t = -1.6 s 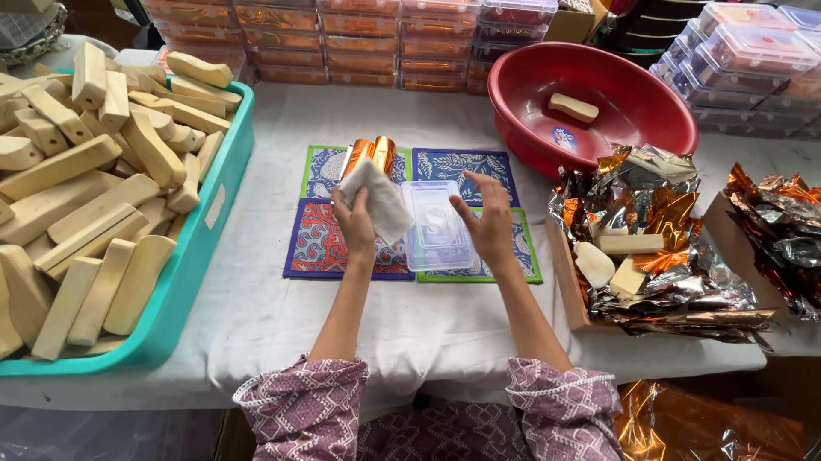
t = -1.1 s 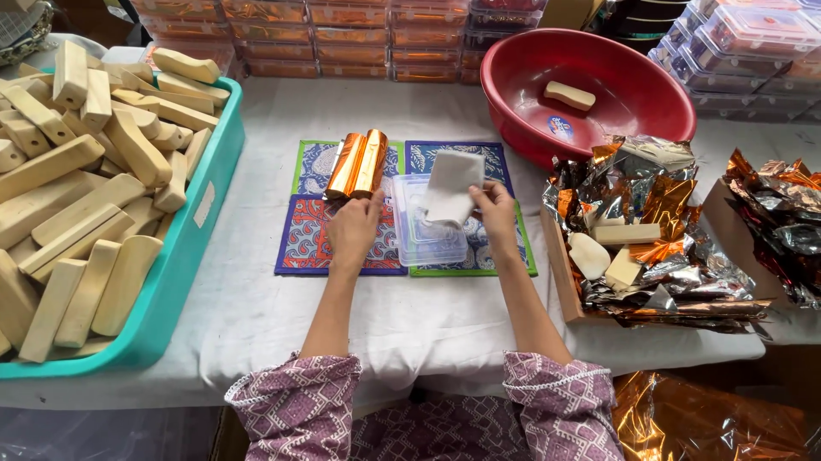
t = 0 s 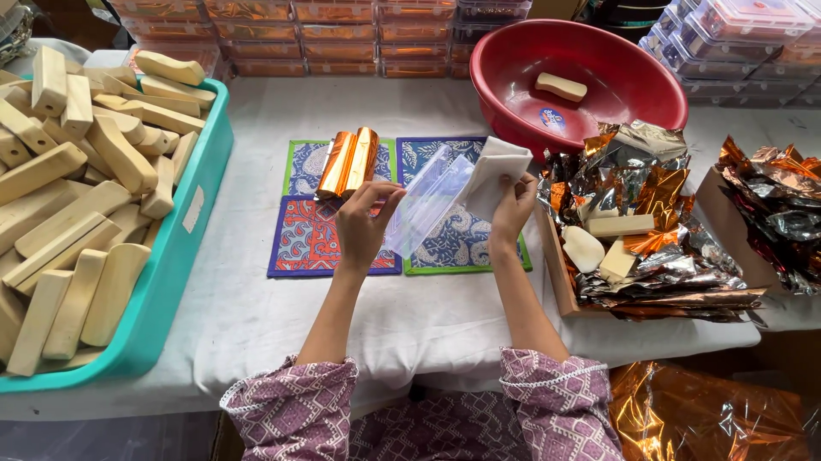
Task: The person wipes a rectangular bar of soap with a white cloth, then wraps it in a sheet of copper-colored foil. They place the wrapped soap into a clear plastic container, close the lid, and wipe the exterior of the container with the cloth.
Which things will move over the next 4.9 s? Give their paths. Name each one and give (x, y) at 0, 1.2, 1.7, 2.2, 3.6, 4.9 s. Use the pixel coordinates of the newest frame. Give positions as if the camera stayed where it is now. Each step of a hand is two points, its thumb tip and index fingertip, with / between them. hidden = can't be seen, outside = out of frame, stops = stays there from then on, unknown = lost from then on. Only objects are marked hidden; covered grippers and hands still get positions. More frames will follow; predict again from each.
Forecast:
white cloth: (491, 177) (485, 187) (473, 204) (471, 219) (470, 183) (435, 205)
clear plastic container with hinged lid: (423, 213) (442, 213) (442, 213) (442, 213) (437, 205) (439, 199)
left hand: (404, 193)/(400, 191) (511, 405)/(531, 388) unknown
right hand: (508, 173)/(510, 171) (493, 176)/(500, 178) (476, 188)/(485, 184) (473, 197)/(484, 197) (491, 170)/(490, 164) (444, 206)/(432, 195)

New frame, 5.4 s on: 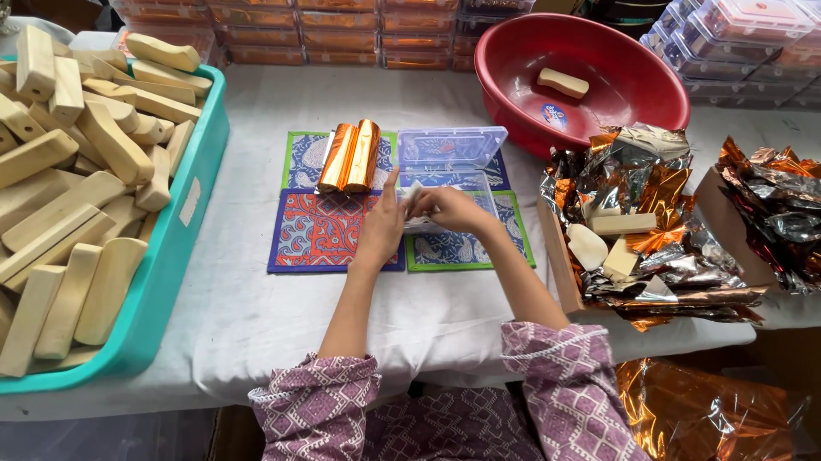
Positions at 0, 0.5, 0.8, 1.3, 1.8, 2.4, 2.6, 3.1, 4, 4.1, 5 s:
white cloth: (413, 205) (440, 208) (412, 218) (417, 198) (433, 206) (410, 214) (407, 209) (445, 209) (406, 209) (413, 201) (494, 174)
left hand: (403, 205)/(393, 168) (404, 204)/(396, 172) (404, 200)/(403, 179) (400, 208)/(403, 184) (402, 207)/(397, 179) (403, 203)/(396, 174) (399, 199)/(392, 173) (399, 202)/(392, 174) (398, 196)/(392, 172) (399, 198)/(393, 172) (392, 197)/(385, 168)
right hand: (430, 217)/(413, 218) (465, 220)/(447, 220) (421, 216)/(411, 217) (436, 198)/(425, 193) (444, 203)/(437, 197) (409, 215)/(403, 203) (409, 208)/(402, 198) (464, 192)/(463, 194) (415, 203)/(405, 198) (426, 204)/(416, 197) (504, 183)/(498, 171)

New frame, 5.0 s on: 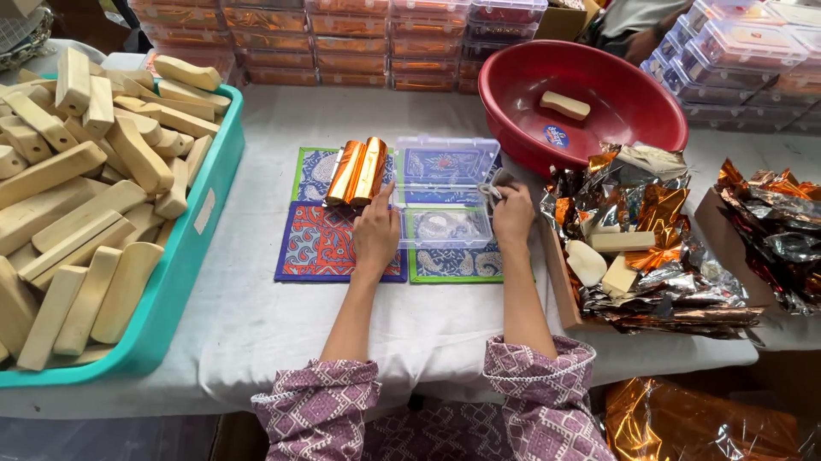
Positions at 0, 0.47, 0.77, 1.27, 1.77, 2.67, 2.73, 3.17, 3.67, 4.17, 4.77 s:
white cloth: (494, 188) (495, 190) (500, 184) (513, 181) stops
copper foil roll: (369, 169) (369, 169) (369, 169) (369, 169) (369, 169) (370, 161) (371, 160) (372, 163) (369, 145) (433, 167) (439, 192)
left hand: (395, 208)/(389, 181) (394, 208)/(385, 178) (396, 207)/(389, 196) (396, 209)/(389, 185) (398, 209)/(388, 184) (376, 187)/(367, 174) (377, 187)/(364, 171) (377, 197)/(355, 161) (373, 173)/(337, 173) (424, 192)/(394, 183) (425, 217)/(397, 186)
right hand: (505, 197)/(499, 185) (491, 197)/(489, 184) (495, 198)/(492, 193) (497, 182)/(499, 177) (491, 186)/(499, 179) (463, 197)/(473, 183) (464, 196)/(472, 182) (449, 186)/(447, 178) (442, 183)/(440, 176) (440, 179)/(439, 163) (455, 200)/(479, 158)

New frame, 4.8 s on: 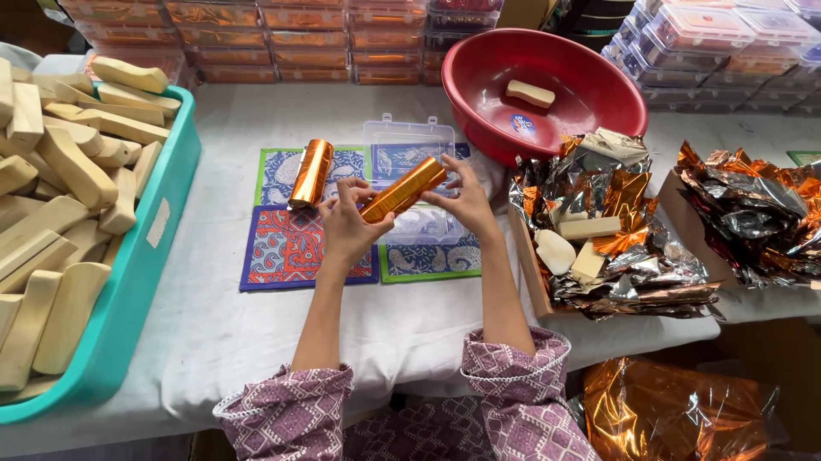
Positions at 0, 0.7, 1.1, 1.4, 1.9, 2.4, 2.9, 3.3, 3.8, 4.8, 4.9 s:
clear plastic container with hinged lid: (413, 211) (413, 211) (413, 211) (413, 211) (413, 211) (413, 211) (413, 211) (399, 202) (391, 204) stops
copper foil roll: (404, 190) (407, 207) (396, 212) (393, 214) (399, 219) (398, 223) stops
copper foil roll: (310, 174) (310, 174) (310, 174) (310, 174) (310, 174) (310, 174) (310, 174) (307, 173) (310, 171) (394, 148) (402, 153)
left hand: (393, 215)/(362, 185) (399, 226)/(379, 190) (398, 228)/(382, 191) (392, 226)/(381, 184) (418, 245)/(400, 202) (415, 245)/(396, 211) (394, 208)/(397, 210) (325, 195)/(294, 174) (326, 195)/(295, 183) (358, 179)/(377, 173) (366, 180)/(385, 177)
right hand: (423, 196)/(445, 151) (414, 226)/(412, 174) (409, 231)/(402, 198) (410, 232)/(409, 203) (412, 236)/(411, 207) (403, 234)/(410, 214) (415, 197)/(416, 189) (436, 181)/(447, 162) (426, 193)/(432, 169) (415, 167)/(406, 151) (414, 169)/(407, 156)

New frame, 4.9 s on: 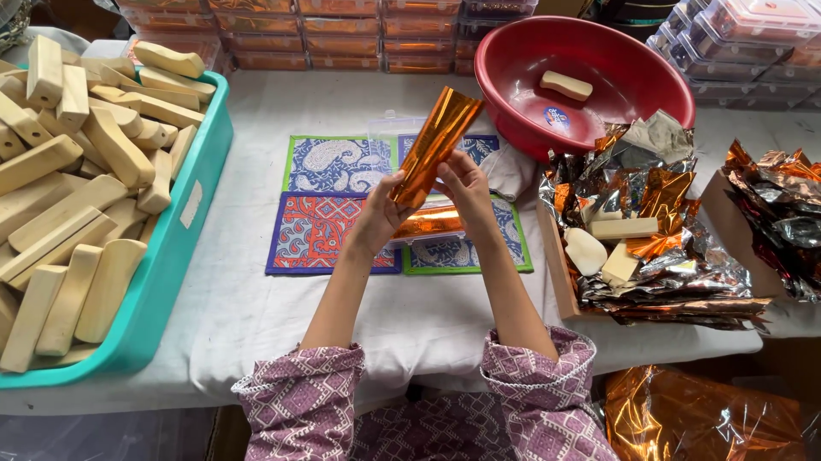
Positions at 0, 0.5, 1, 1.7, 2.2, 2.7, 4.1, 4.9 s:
copper foil roll: (435, 147) (440, 151) (438, 153) (461, 148) (462, 147) (436, 167) (417, 203) (431, 202)
left hand: (395, 174)/(414, 171) (414, 178)/(424, 175) (425, 185)/(420, 164) (394, 179)/(378, 154) (412, 203)/(417, 182) (414, 231)/(419, 227) (430, 232)/(420, 226) (418, 222)/(412, 195)
right hand: (444, 164)/(437, 150) (454, 162)/(446, 154) (459, 160)/(453, 153) (479, 155)/(477, 143) (485, 152)/(483, 141) (458, 167)/(454, 156) (434, 193)/(429, 189) (463, 178)/(470, 156)

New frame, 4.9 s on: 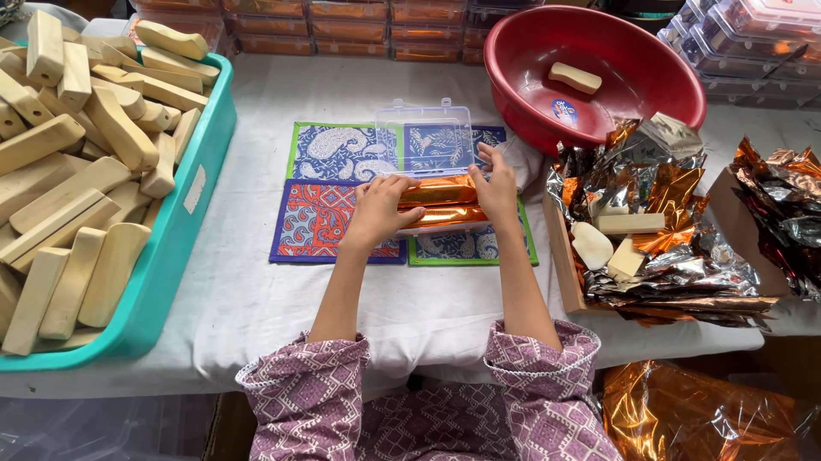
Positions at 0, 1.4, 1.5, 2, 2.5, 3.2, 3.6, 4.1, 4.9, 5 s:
left hand: (423, 212)/(418, 185) (377, 192)/(373, 184) (376, 177)/(368, 178) (399, 198)/(369, 158) (395, 199)/(371, 165) (397, 199)/(374, 164) (397, 198)/(374, 163) (397, 198)/(375, 162) (394, 188)/(374, 163) (393, 188)/(376, 162)
right hand: (469, 169)/(477, 146) (475, 173)/(480, 161) (473, 176)/(479, 162) (465, 176)/(469, 161) (454, 177)/(456, 156) (459, 176)/(450, 164) (457, 178)/(448, 165) (437, 221)/(444, 167) (445, 232)/(441, 169) (444, 231)/(441, 170)

